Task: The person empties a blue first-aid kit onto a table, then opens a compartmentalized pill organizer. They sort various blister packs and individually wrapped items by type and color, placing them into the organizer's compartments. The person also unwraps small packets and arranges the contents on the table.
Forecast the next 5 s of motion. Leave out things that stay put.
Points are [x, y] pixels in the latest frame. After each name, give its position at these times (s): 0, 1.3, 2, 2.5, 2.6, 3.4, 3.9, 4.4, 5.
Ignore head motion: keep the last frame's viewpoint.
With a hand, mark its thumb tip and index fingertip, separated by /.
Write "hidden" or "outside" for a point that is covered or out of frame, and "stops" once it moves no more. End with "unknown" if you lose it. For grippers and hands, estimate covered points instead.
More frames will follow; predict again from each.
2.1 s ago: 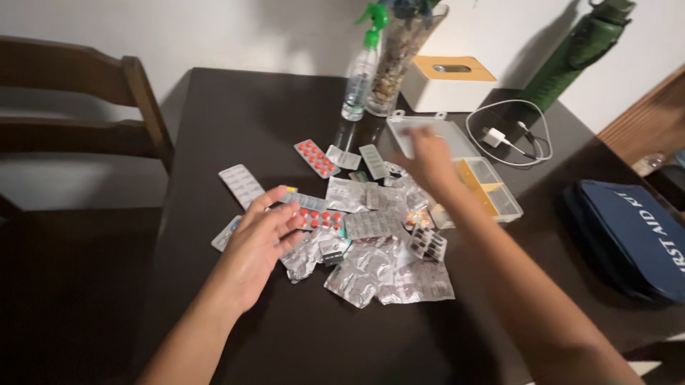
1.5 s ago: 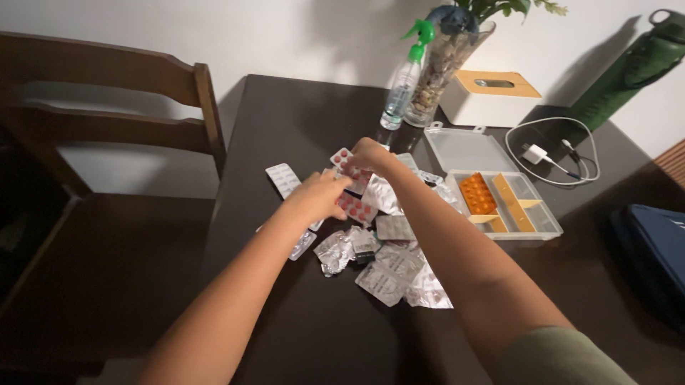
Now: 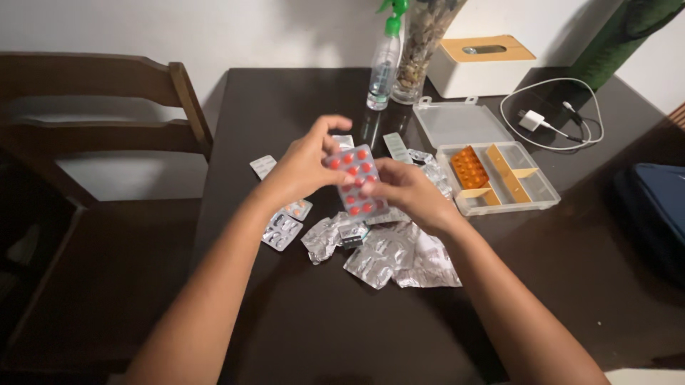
red round-pill blister pack: [358, 182] [258, 202] [263, 201] [263, 201] [264, 200] [270, 199] [273, 202] stops
orange capsule blister pack: hidden [384, 183] [309, 198] stops
large silver-green foil strip: [346, 174] [346, 174] [379, 178] [396, 151] [391, 160] [350, 179] stops
large silver-green foil strip: [380, 255] [380, 255] [380, 255] [380, 255] [380, 255] [410, 178] [420, 168] [432, 157] [397, 240]
left hand: [351, 179]/[344, 125] [256, 194]/[267, 191] [256, 197]/[262, 189] [256, 194]/[264, 185] [257, 195]/[265, 184] [266, 192]/[273, 181] [270, 194]/[277, 182] [267, 193]/[275, 185] [267, 196]/[273, 188]
right hand: [370, 181]/[360, 171] [389, 187]/[383, 184] [393, 202]/[396, 168] [420, 149]/[422, 149] [414, 153]/[414, 155] [427, 189]/[423, 188] [416, 251]/[396, 201] [474, 178]/[462, 164] [451, 234]/[444, 228]

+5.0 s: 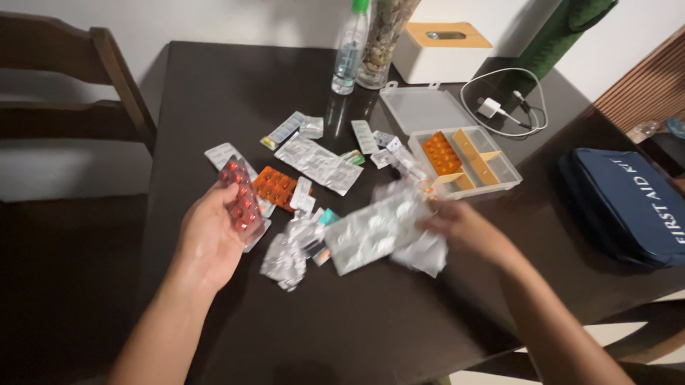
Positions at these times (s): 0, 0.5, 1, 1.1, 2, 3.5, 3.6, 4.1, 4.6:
red round-pill blister pack: [241, 200] [242, 197] [247, 197] [244, 197] [167, 178] [451, 130] [448, 144] [434, 154] [434, 154]
large silver-green foil strip: [377, 230] [366, 259] stops
left hand: [232, 187]/[239, 178] [229, 188]/[234, 178] [235, 186]/[240, 176] [233, 186]/[238, 176] [172, 164]/[177, 159] [258, 193]/[258, 167] [261, 192]/[263, 167] [259, 186]/[252, 159] [222, 200]/[206, 177]
right hand: [427, 220]/[419, 214] [400, 176]/[409, 149] [414, 157]/[412, 141] [395, 165]/[399, 159] [322, 152]/[322, 139] [442, 145]/[442, 132] [453, 152]/[453, 140] [435, 154]/[441, 147] [303, 184]/[303, 165]

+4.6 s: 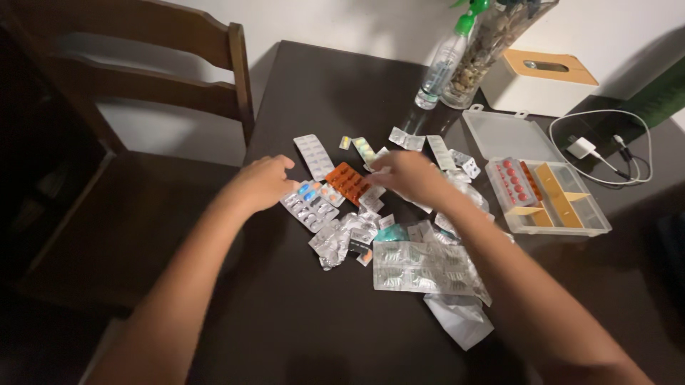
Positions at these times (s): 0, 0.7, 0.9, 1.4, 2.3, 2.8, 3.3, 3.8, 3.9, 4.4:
orange capsule blister pack: [349, 183] [404, 132] [418, 149] [379, 186] [376, 200] [337, 180] [306, 156] [316, 166] [324, 171] [365, 209]
red-and-yellow capsule blister pack: [460, 215] [460, 215] [460, 215] [460, 215] [395, 193] [357, 181] [325, 156] [341, 170] [350, 174] [392, 198]
small dark-capsule blister pack: [519, 260] [519, 260] [519, 260] [519, 260] [519, 260] [519, 260] [519, 260] [519, 260] [503, 258] [449, 189]
blue capsule blister pack: [309, 205] [319, 199] [323, 163] [363, 186] [355, 213] [342, 202] [326, 190] hidden hidden hidden
large silver-pink foil strip: [498, 235] [498, 235] [498, 235] [498, 235] [498, 235] [498, 235] [495, 205] [436, 228] stops
left hand: [297, 183]/[288, 159] [310, 191]/[309, 176] [316, 155]/[319, 152] [365, 173]/[372, 171] [359, 191]/[364, 188] [361, 184]/[358, 169] [335, 159]/[331, 148] [349, 174]/[348, 163] [356, 179]/[356, 166] [392, 202]/[391, 188]
right hand: [372, 183]/[376, 165] [407, 119]/[405, 117] [422, 131]/[417, 130] [388, 168]/[380, 172] [427, 199]/[432, 182] [439, 164]/[444, 133] [496, 201]/[499, 196] [503, 249]/[492, 234] [513, 278]/[492, 238] [458, 191]/[460, 173]

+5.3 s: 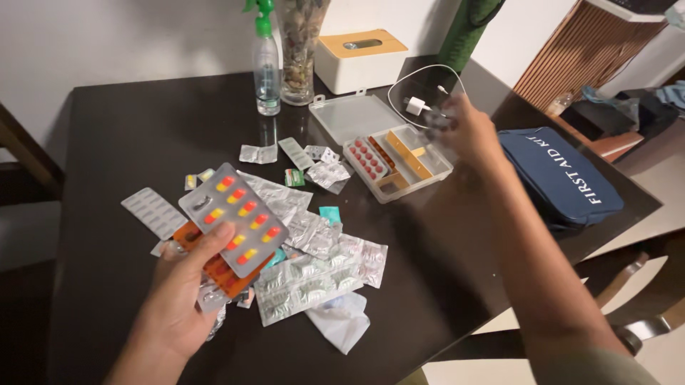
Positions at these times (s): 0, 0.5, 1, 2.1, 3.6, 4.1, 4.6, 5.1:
orange capsule blister pack: [219, 264] [250, 266] [256, 245] [292, 222] [267, 243] [268, 246] [274, 250] [294, 248]
red-and-yellow capsule blister pack: [236, 219] [259, 222] [282, 213] [338, 190] [360, 188] [391, 133] [405, 160] [392, 162]
small dark-capsule blister pack: [441, 120] [432, 148] [425, 154] stops
blue capsule blister pack: [210, 294] [235, 290] hidden [265, 243] [237, 275] [237, 278] [246, 281] [266, 272]
left hand: [226, 227]/[225, 217] [251, 229]/[248, 218] [280, 223]/[280, 209] [295, 220]/[290, 203] [261, 239]/[265, 228] [263, 245]/[266, 232] [271, 249]/[276, 238] [293, 246]/[290, 229]
right hand: [435, 134]/[445, 108] [435, 159]/[437, 138] [347, 188]/[347, 171] [349, 202]/[338, 194] [397, 161]/[321, 199] [402, 142]/[399, 136] [412, 164]/[419, 145] [312, 254]/[305, 215]

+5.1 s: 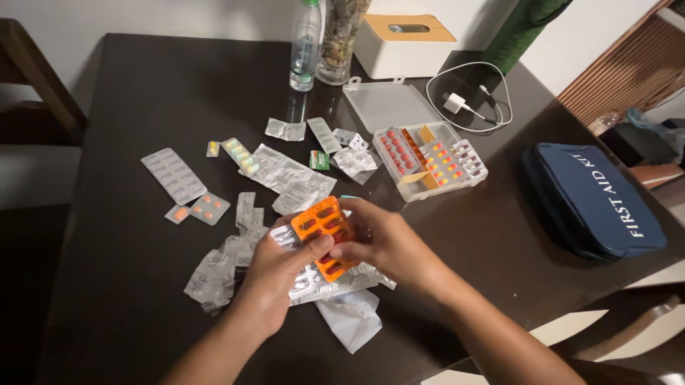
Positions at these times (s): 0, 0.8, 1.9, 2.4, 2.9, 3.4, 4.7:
orange capsule blister pack: [326, 237] [445, 155] [440, 166] stops
blue capsule blister pack: [293, 257] [306, 251] [230, 218] [186, 259] [209, 258] [214, 251] [143, 285]
large silver-pink foil strip: [303, 194] [303, 194] [340, 209] [335, 206] [332, 197] [343, 196] [255, 210]
large silver-pink foil strip: [389, 262] [389, 262] [389, 262] [389, 262] [389, 262] [389, 262] [336, 187]
left hand: [325, 235]/[322, 216] [282, 210]/[312, 212] [220, 196]/[233, 170] [204, 191]/[250, 195] [231, 188]/[276, 193] [224, 216]/[206, 205] [240, 195]/[263, 184]
right hand: [342, 246]/[338, 204] [448, 159]/[458, 131] [352, 218]/[348, 202] [357, 237]/[355, 204] [367, 212]/[355, 201] [382, 186]/[371, 189] [357, 181]/[362, 181]

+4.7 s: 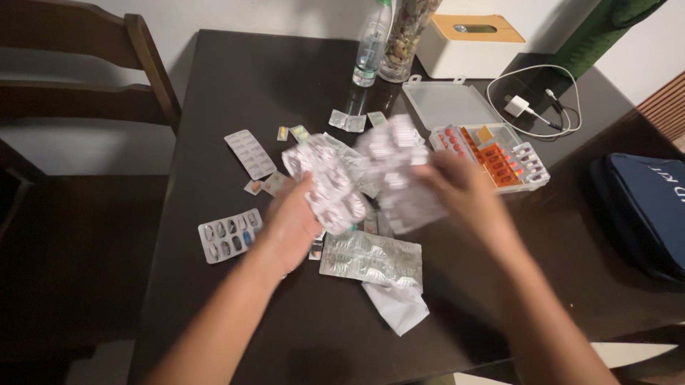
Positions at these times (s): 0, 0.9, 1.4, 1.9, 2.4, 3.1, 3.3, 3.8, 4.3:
large silver-green foil strip: [349, 160] [364, 106] [374, 137] [366, 263] [475, 219] [527, 252] [541, 256] stops
large silver-green foil strip: [371, 259] [371, 259] [371, 259] [372, 271] [476, 226] [519, 258] hidden hidden hidden
large silver-pink foil strip: [324, 186] [269, 171] [272, 170] [237, 153] [277, 163] [483, 272] [486, 274] [477, 284] [477, 284]
large silver-pink foil strip: [400, 173] [280, 178] [281, 178] [246, 161] [282, 171] [478, 278] [478, 277] [453, 286] [453, 286]
small foil pack in clear sleeve: [416, 159] [416, 159] [416, 159] [416, 159] [416, 159] [416, 159] [416, 159] [446, 159] [394, 197]
left hand: [309, 174]/[328, 167] [264, 166]/[264, 142] [265, 163]/[265, 142] [225, 151]/[228, 124] [267, 168]/[273, 153] [465, 278]/[473, 257] [451, 276]/[450, 264] [380, 161]/[390, 177] [368, 188]/[382, 166]
right hand: [419, 171]/[423, 172] [385, 130]/[388, 117] [400, 133]/[396, 130] [393, 273]/[381, 237] [501, 230]/[506, 187] [522, 260]/[524, 235] [474, 188]/[470, 171] [436, 164]/[436, 151] [433, 196]/[431, 174]

